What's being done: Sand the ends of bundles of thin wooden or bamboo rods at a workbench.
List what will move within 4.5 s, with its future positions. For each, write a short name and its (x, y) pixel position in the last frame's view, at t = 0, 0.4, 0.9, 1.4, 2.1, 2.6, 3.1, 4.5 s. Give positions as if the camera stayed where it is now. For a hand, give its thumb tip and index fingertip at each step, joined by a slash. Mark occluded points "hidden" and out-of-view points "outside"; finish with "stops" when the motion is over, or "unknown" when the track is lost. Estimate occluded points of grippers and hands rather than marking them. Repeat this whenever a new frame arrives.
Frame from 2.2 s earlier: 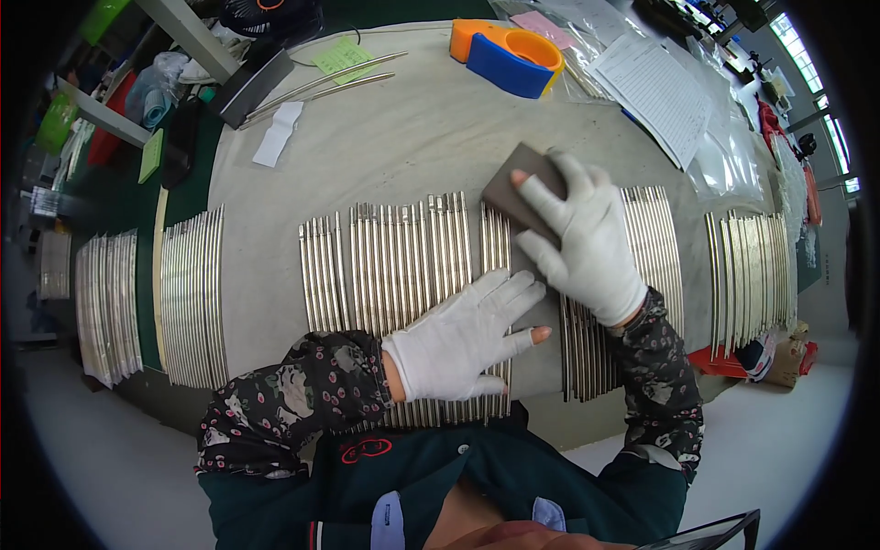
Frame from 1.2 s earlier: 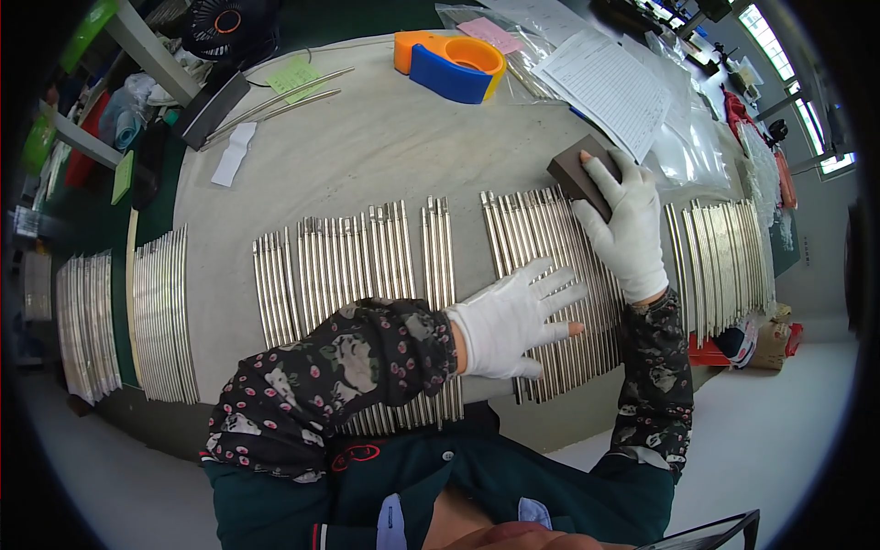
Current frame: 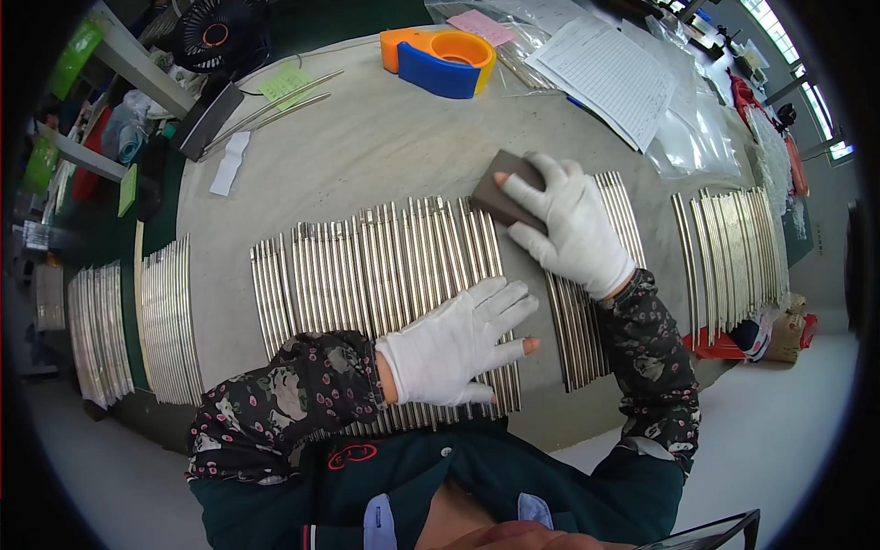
dark brown sanding block: (510, 191) (641, 174) (528, 222) (545, 196) (682, 194) (644, 197) (627, 174) (653, 196)
row of thin shiny rods: (392, 296) (395, 291) (429, 290) (427, 290) (421, 291) (456, 289) (455, 283) (434, 283)
left hand: (489, 400)/(535, 342) (596, 356)/(636, 303) (552, 379)/(593, 329) (550, 379)/(588, 325) (624, 346)/(661, 297) (589, 368)/(634, 315) (587, 364)/(618, 317) (239, 321)/(222, 264)
right hand: (515, 245)/(496, 196) (636, 200)/(651, 153) (543, 256)/(533, 201) (549, 236)/(541, 184) (674, 220)/(692, 177) (640, 229)/(654, 179) (613, 201)/(622, 160) (609, 321)/(612, 304)

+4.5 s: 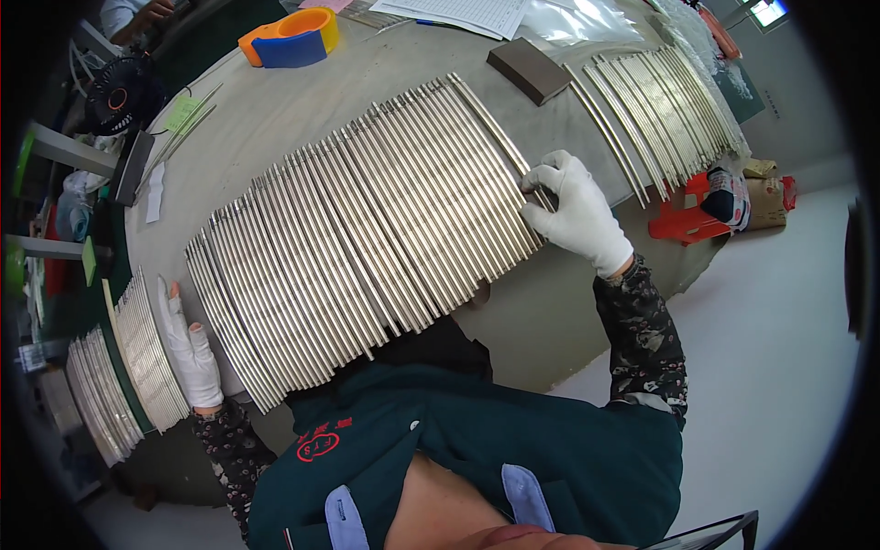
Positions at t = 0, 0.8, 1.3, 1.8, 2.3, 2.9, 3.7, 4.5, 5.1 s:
left hand: (194, 325)/(172, 285) (203, 313)/(187, 275) (207, 312)/(190, 274) (209, 312)/(189, 274) (209, 314)/(190, 273) (210, 316)/(193, 274) (220, 316)/(203, 273) (243, 306)/(214, 270) (249, 303)/(216, 269)
right hand: (532, 206)/(529, 188) (520, 215)/(528, 180) (517, 218)/(527, 161) (489, 229)/(496, 157) (479, 237)/(474, 164) (446, 258)/(426, 190) (441, 261)/(409, 197) (420, 292)/(392, 288) (383, 297)/(363, 291)

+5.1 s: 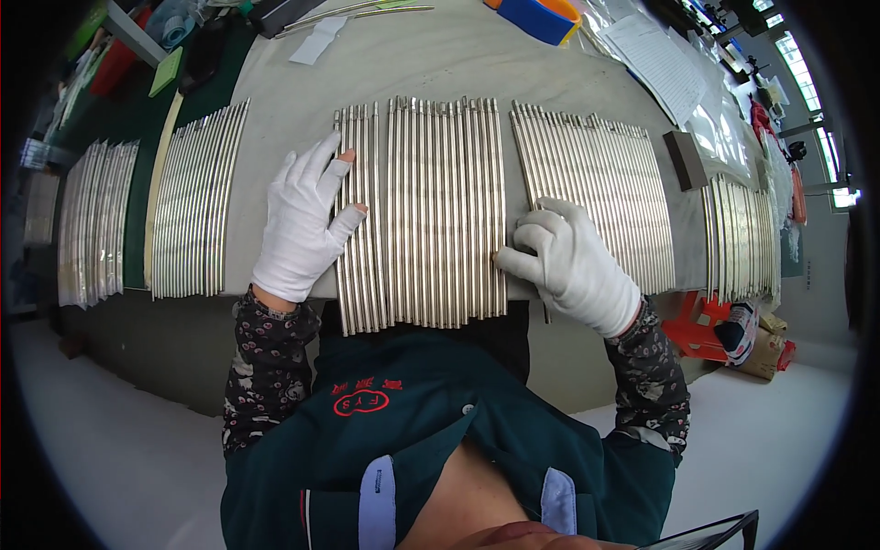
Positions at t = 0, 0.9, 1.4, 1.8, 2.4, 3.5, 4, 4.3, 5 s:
row of thin shiny rods: (488, 209) (494, 208) (495, 204) (488, 204) (479, 209) (537, 198) (564, 208) (525, 213) (521, 193)
left hand: (368, 206)/(346, 152) (373, 206)/(354, 154) (382, 205)/(359, 151) (378, 204)/(363, 151) (375, 199)/(366, 155) (357, 193)/(365, 147) (265, 204)/(276, 163) (267, 209)/(266, 159) (389, 230)/(419, 156)
right hand: (529, 271)/(514, 257) (502, 260)/(479, 243) (490, 254)/(467, 242) (475, 245)/(450, 234) (453, 235)/(423, 226) (407, 231)/(373, 220) (439, 246)/(414, 224) (619, 129)/(611, 111) (482, 363)/(474, 297)

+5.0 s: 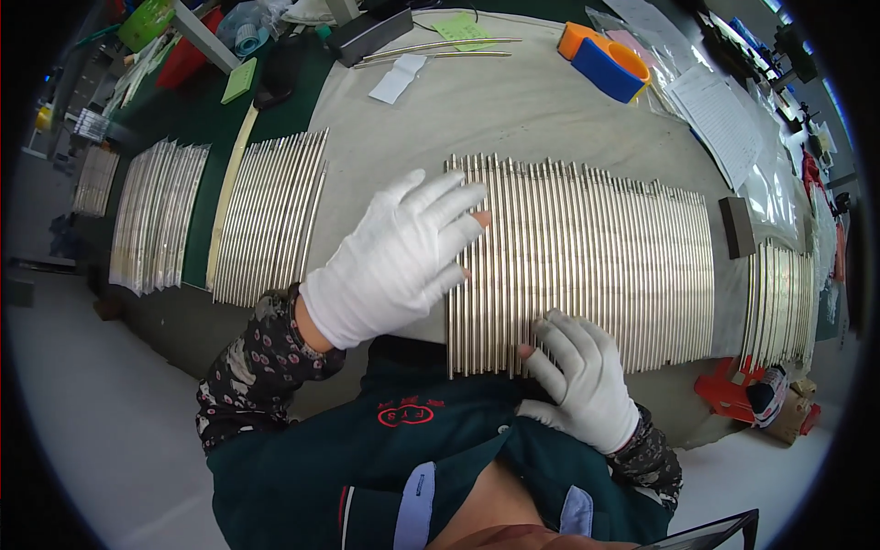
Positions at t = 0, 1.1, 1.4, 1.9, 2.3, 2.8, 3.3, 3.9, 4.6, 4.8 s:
dark brown sanding block: (737, 227) (737, 227) (730, 212) (692, 209) (537, 226) (530, 225) (517, 228) (578, 240) (564, 257) (546, 262)
row of thin shiny rods: (584, 264) (597, 277) stops
left hand: (456, 280)/(491, 213) (490, 141)/(489, 137) (494, 143)/(494, 141) (496, 144)/(496, 140) (505, 139)/(503, 135) (503, 136)/(501, 132) (506, 137)/(507, 132) (502, 137)/(501, 133) (500, 135)/(496, 130) (495, 133)/(493, 130)
right hand: (525, 410)/(528, 351) (588, 317)/(608, 282) (715, 218)/(751, 205) (677, 228)/(709, 190) (515, 254)/(552, 189) (516, 253)/(554, 189) (510, 255)/(548, 191) (523, 268)/(563, 204) (542, 280)/(575, 224) (531, 294)/(553, 235)

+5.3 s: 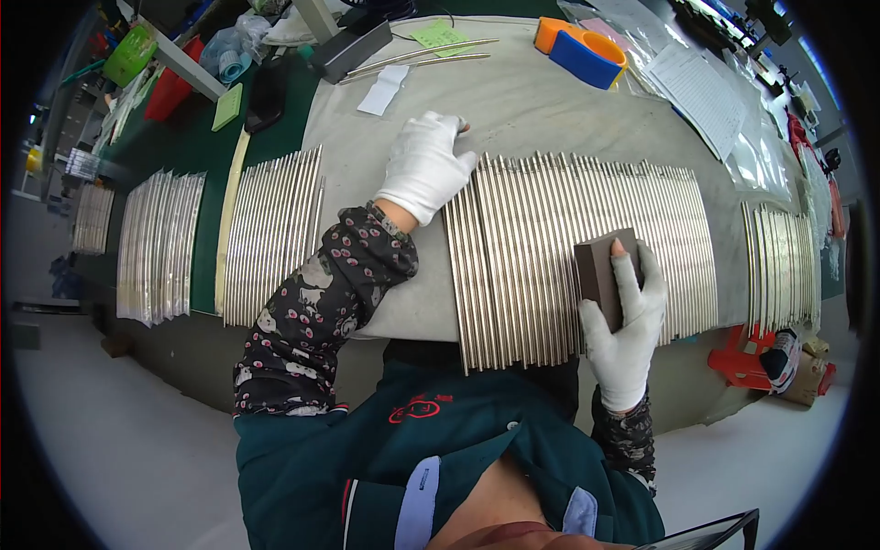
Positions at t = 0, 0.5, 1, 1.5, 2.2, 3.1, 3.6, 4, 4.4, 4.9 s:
dark brown sanding block: (605, 275) (635, 288) (630, 290) (695, 257) (734, 199) (654, 325) (646, 322) (650, 323) (679, 242) (673, 207)
row of thin shiny rods: (588, 258) (578, 255) (580, 254) (567, 262) (582, 259) (592, 260) stops
thin shiny rod: hidden hidden hidden hidden hidden hidden (601, 261) (613, 262) (623, 262) (623, 261)
left hand: (465, 154)/(455, 128) (474, 382)/(515, 302) (493, 385)/(531, 299) (493, 394)/(533, 337) (499, 339)/(515, 271) (589, 168)/(585, 162) (589, 164)/(580, 161) (609, 160)/(603, 150) (616, 160)/(612, 153) (613, 166)/(611, 157)
right hand: (590, 309)/(618, 246) (622, 327)/(650, 261) (619, 328)/(645, 263) (683, 280)/(707, 234) (717, 181)/(731, 169) (616, 367)/(670, 307) (614, 368)/(658, 306) (615, 366)/(660, 306) (653, 273)/(691, 224) (651, 227)/(677, 190)

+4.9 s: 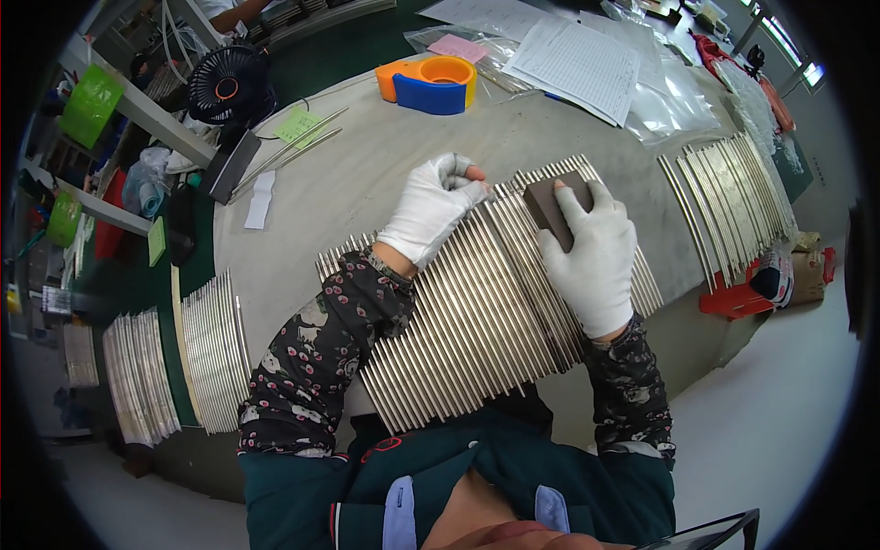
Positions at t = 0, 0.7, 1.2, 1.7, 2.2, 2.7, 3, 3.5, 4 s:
dark brown sanding block: (557, 208) (521, 215) (548, 209) (561, 236) (644, 204) (649, 210) stops
clear plastic bag: hidden hidden hidden hidden (673, 99) (667, 101) (670, 94) (643, 107) (602, 163)
left hand: (484, 189)/(481, 180) (484, 183)/(480, 173) (478, 186)/(478, 178) (474, 187)/(474, 180) (473, 208)/(470, 188) unknown
right hand: (545, 235)/(562, 184) (516, 250)/(530, 192) (518, 247)/(531, 189) (550, 266)/(557, 214) (632, 192)/(652, 170) (644, 127)/(643, 132) (697, 130)/(696, 130) (640, 169)/(646, 161) (411, 250)/(410, 193)

